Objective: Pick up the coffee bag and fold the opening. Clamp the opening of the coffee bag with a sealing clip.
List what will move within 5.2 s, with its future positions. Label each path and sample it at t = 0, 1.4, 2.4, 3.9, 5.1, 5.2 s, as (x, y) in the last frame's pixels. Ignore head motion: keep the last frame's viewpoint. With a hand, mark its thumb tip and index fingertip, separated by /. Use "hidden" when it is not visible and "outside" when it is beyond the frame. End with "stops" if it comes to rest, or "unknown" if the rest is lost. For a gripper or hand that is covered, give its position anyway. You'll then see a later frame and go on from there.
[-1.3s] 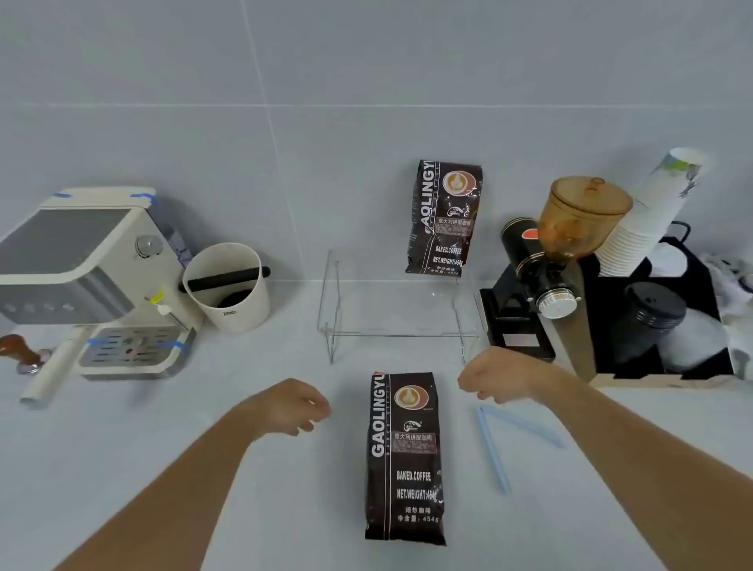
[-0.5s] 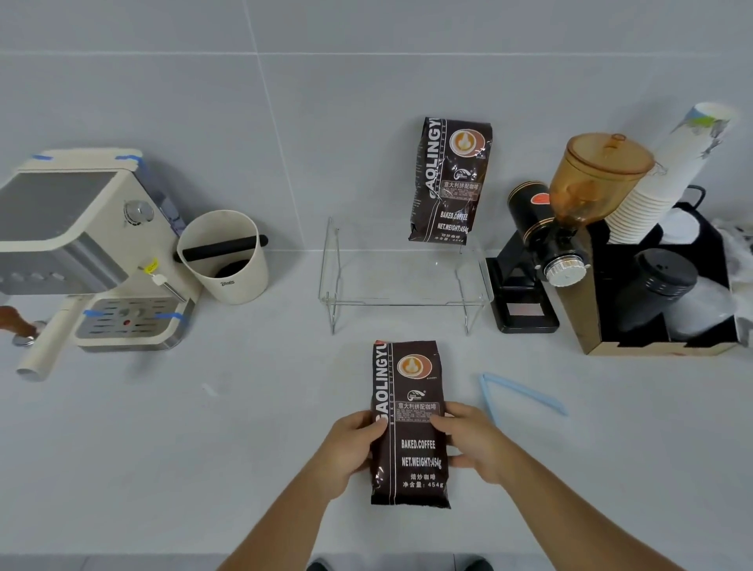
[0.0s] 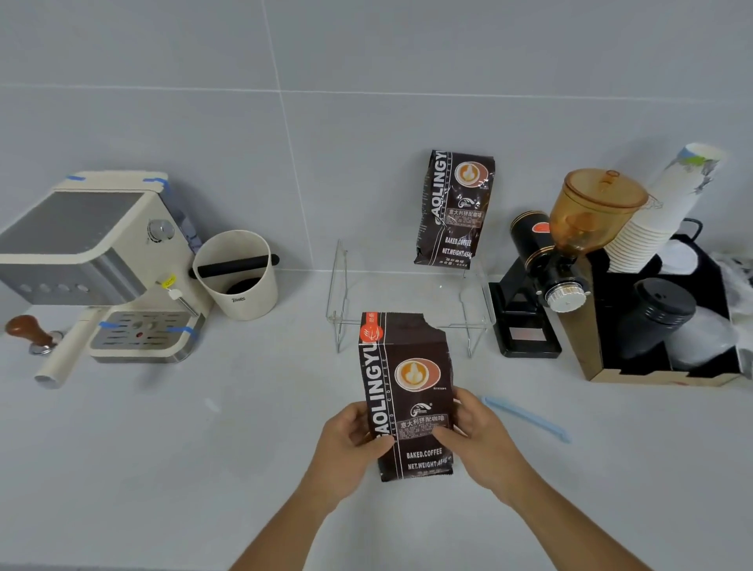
dark brown coffee bag: (408, 400) (415, 406) (409, 416) (417, 425) (420, 413) (422, 409)
light blue sealing clip: (525, 416) (525, 416) (525, 416) (525, 416) (504, 377) (498, 360)
left hand: (388, 443)/(384, 414) (375, 344)/(385, 363) (382, 370)/(387, 375) (395, 391)/(401, 392) (367, 389)/(381, 378) (372, 385)/(385, 372)
right hand: (432, 429)/(434, 395) (440, 357)/(446, 342) (427, 367)/(427, 376) (447, 393)/(446, 391) (540, 398)/(541, 407) (534, 382)/(531, 385)

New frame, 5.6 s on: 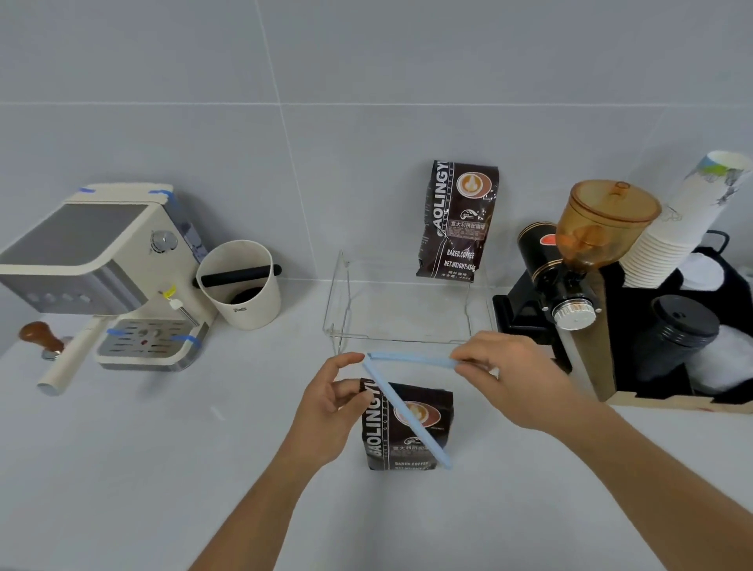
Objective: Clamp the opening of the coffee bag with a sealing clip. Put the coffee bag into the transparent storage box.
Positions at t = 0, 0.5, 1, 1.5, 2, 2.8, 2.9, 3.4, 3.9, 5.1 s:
dark brown coffee bag: (406, 426) (401, 425) (401, 424) (403, 432) (405, 436) (403, 437) (402, 435) (399, 431) (401, 426) (379, 219)
light blue sealing clip: (407, 359) (384, 377) (389, 379) (408, 395) (419, 395) (410, 398) (402, 396) (401, 394) (403, 387) (378, 128)
left hand: (366, 395)/(366, 359) (355, 405)/(367, 367) (361, 400)/(366, 363) (387, 403)/(386, 367) (402, 395)/(405, 378) (392, 406)/(394, 383) (382, 406)/(384, 386) (364, 432)/(369, 400) (370, 448)/(377, 420) (344, 223)/(353, 210)
right hand: (458, 366)/(450, 365) (421, 371)/(414, 374) (414, 462)/(412, 357) (441, 410)/(429, 365) (444, 404)/(437, 385) (443, 406)/(436, 399) (444, 409)/(435, 392) (430, 438)/(420, 417) (429, 442)/(419, 427) (406, 216)/(398, 207)

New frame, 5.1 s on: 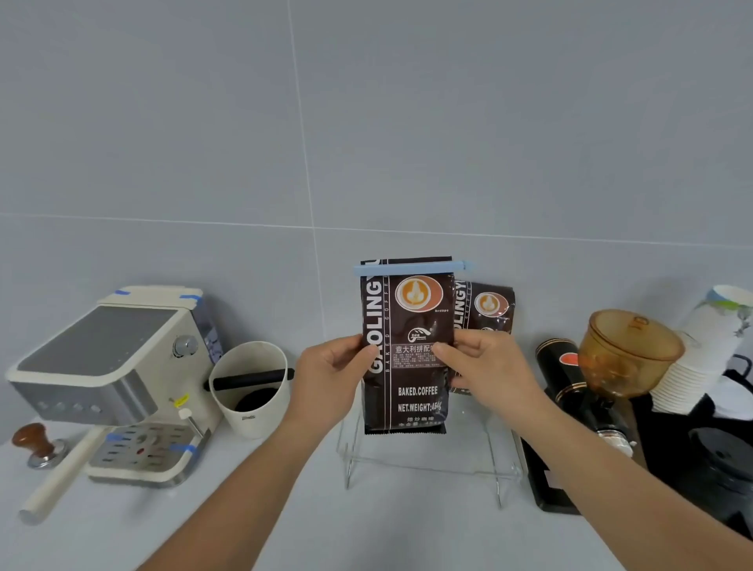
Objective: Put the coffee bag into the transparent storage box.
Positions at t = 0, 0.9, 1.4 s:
dark brown coffee bag: (407, 347) (399, 329) (401, 331)
right hand: (433, 346)/(427, 339) (416, 341)/(406, 319) (417, 353)/(417, 325)

